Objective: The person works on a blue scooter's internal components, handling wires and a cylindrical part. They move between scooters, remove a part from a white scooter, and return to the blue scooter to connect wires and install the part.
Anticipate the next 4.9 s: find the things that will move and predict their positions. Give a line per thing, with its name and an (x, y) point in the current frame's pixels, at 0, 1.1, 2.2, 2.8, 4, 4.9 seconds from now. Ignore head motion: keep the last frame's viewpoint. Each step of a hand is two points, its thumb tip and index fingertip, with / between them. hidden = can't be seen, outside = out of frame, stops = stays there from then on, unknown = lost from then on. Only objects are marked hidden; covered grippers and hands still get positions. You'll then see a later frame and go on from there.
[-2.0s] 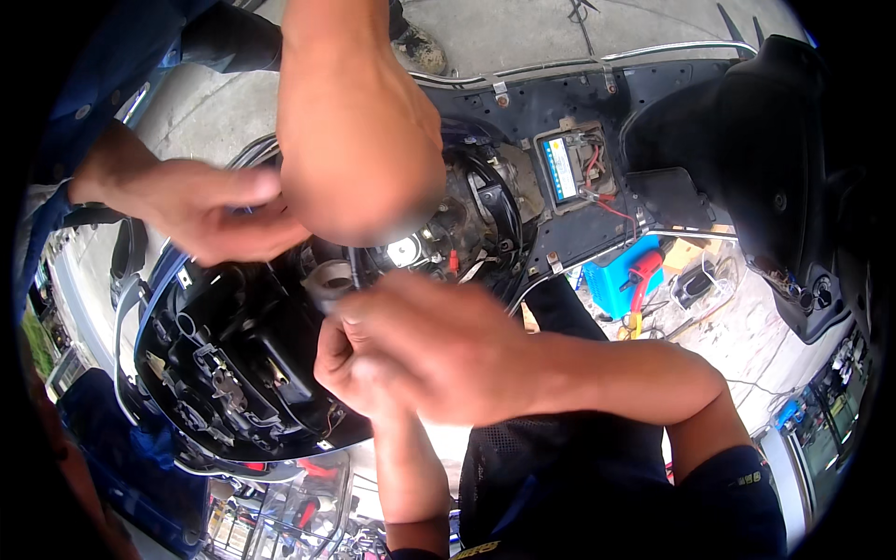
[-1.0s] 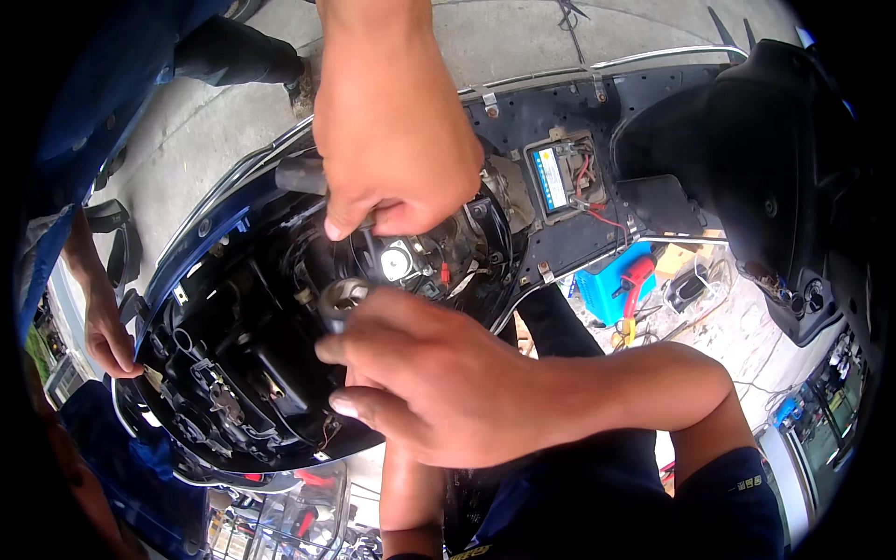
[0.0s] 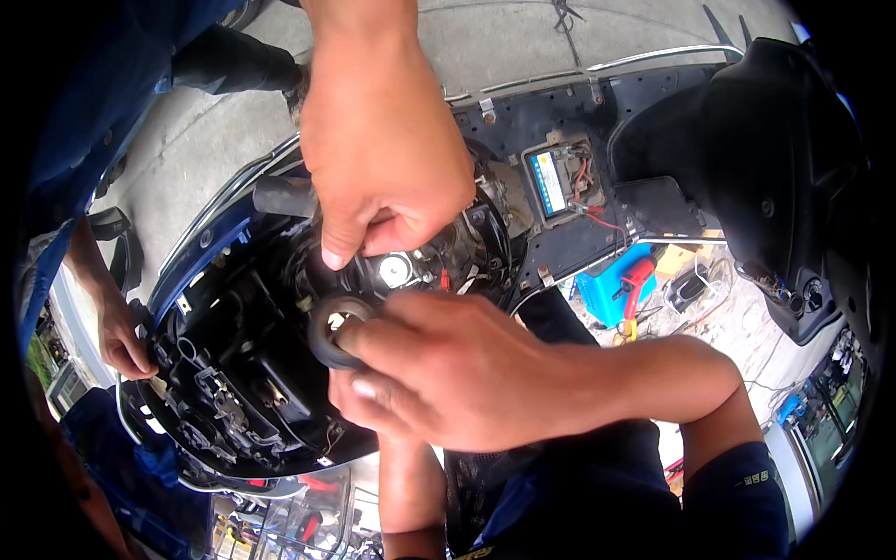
black electrical tape roll: (343, 330) (314, 294) (381, 304) (324, 305) (379, 278) (389, 285)
black cable with cylindrical cap: (358, 273) (352, 285) (359, 308) (354, 280) (368, 275) (376, 281)
left hand: (361, 349)/(371, 316) (346, 322)/(359, 321) (325, 291)/(357, 315) (357, 331)/(379, 319) (395, 331)/(397, 306) (397, 334)/(399, 313)
right hand: (371, 373)/(358, 339) (357, 385)/(339, 317) (397, 328)/(370, 268) (366, 324)/(365, 284) (345, 307)/(364, 266) (368, 314)/(401, 295)

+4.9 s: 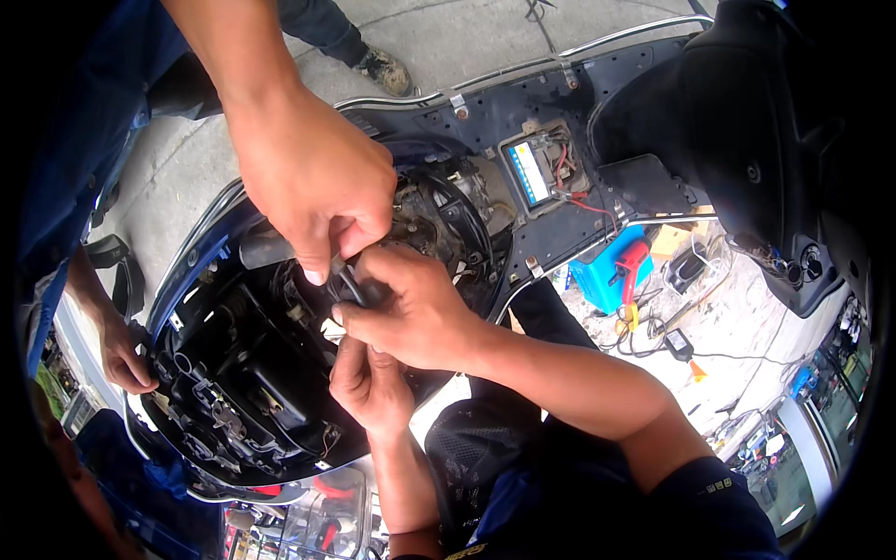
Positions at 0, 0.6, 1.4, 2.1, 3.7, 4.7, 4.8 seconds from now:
black electrical tape roll: (358, 287) (347, 296) (330, 295) (340, 294) (326, 332) hidden hidden
black cable with cylindrical cap: (350, 284) (344, 290) (332, 287) (337, 285) (314, 278) stops
left hand: (373, 334)/(376, 313) (372, 338)/(376, 328) (374, 338)/(371, 323) (371, 337)/(368, 328) (362, 341)/(354, 325) (371, 341)/(368, 331) (373, 343)/(369, 334)
right hand: (340, 316)/(371, 296) (339, 321)/(355, 286) (322, 325)/(338, 279) (331, 326)/(346, 275) (334, 352)/(350, 303) (355, 338)/(376, 315) (367, 343)/(387, 315)

